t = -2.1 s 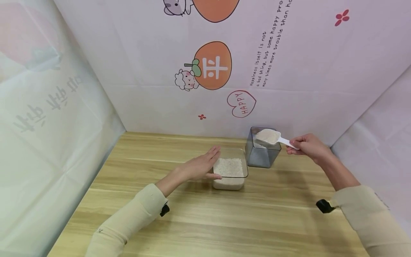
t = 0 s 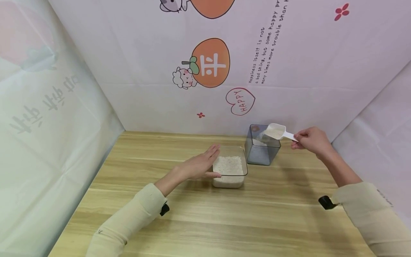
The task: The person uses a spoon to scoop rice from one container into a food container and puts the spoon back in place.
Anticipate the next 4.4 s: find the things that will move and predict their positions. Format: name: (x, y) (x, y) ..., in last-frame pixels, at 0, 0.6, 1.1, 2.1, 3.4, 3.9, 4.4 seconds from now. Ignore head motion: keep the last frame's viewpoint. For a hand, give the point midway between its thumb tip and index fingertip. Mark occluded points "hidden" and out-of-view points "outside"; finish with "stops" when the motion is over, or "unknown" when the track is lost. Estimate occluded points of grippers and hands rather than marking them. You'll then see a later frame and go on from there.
white plastic scoop: (279, 132) (281, 130) (282, 130) (283, 127) (279, 130) (274, 127) (262, 131)
right hand: (298, 137) (300, 136) (300, 135) (300, 133) (294, 135) (295, 133) (283, 139)

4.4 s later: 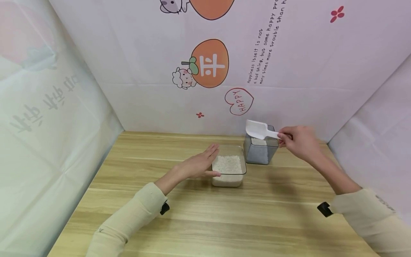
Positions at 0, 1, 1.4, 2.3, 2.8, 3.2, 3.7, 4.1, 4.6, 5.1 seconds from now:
white plastic scoop: (260, 131) (232, 153) (224, 153) (224, 162) (226, 162) (225, 163) (227, 163) (229, 163) (232, 160) (234, 159)
right hand: (281, 138) (248, 154) (237, 155) (235, 160) (239, 159) (238, 161) (246, 161) (249, 161) (253, 161) (254, 160)

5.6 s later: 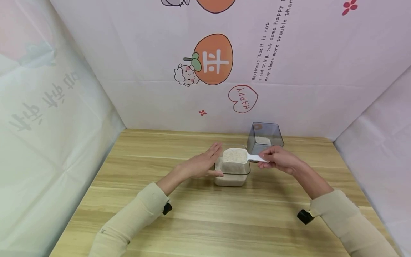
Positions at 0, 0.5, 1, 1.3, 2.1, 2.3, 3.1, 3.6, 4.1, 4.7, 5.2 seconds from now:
white plastic scoop: (241, 156) (244, 153) (247, 150) (249, 148) (260, 143) (265, 140) (283, 133) stops
right hand: (262, 158) (266, 157) (269, 155) (271, 153) (284, 147) (289, 145) (307, 138) (307, 136) (305, 136) (309, 134) (308, 134)

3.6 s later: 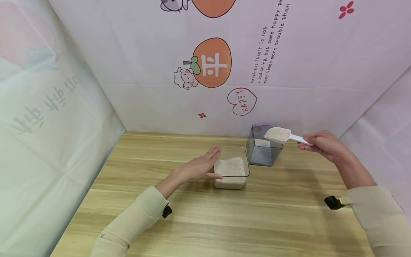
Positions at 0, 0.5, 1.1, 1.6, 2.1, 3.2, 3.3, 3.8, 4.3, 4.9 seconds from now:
white plastic scoop: (283, 135) (283, 135) (284, 134) (284, 135) (286, 135) (287, 134) (286, 134) (284, 134) (278, 133) (252, 146)
right hand: (306, 138) (304, 138) (308, 136) (307, 136) (308, 135) (308, 132) (308, 133) (301, 136) (298, 135) (275, 148)

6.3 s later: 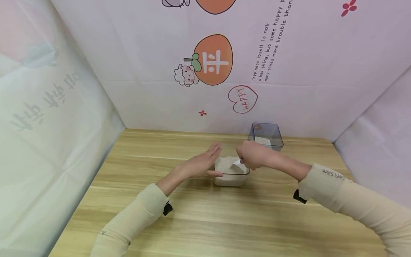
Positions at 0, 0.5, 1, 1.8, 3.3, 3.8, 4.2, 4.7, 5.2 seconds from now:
white plastic scoop: (238, 165) (236, 166) (233, 165) (238, 162) (257, 147) (270, 141) (277, 135) stops
right hand: (249, 164) (249, 164) (253, 164) (260, 162) (281, 151) (295, 146) (302, 140) (303, 135) (301, 133)

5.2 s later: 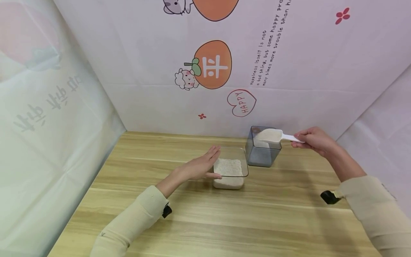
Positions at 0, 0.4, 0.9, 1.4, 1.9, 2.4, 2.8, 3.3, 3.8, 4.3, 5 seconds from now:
white plastic scoop: (275, 136) (276, 136) (279, 136) (278, 137) (279, 138) (275, 134) (266, 137) (246, 152) (232, 158) (228, 161) (230, 168)
right hand: (298, 136) (299, 136) (302, 136) (300, 136) (296, 138) (295, 135) (290, 139) (266, 153) (249, 157) (242, 160) (241, 166)

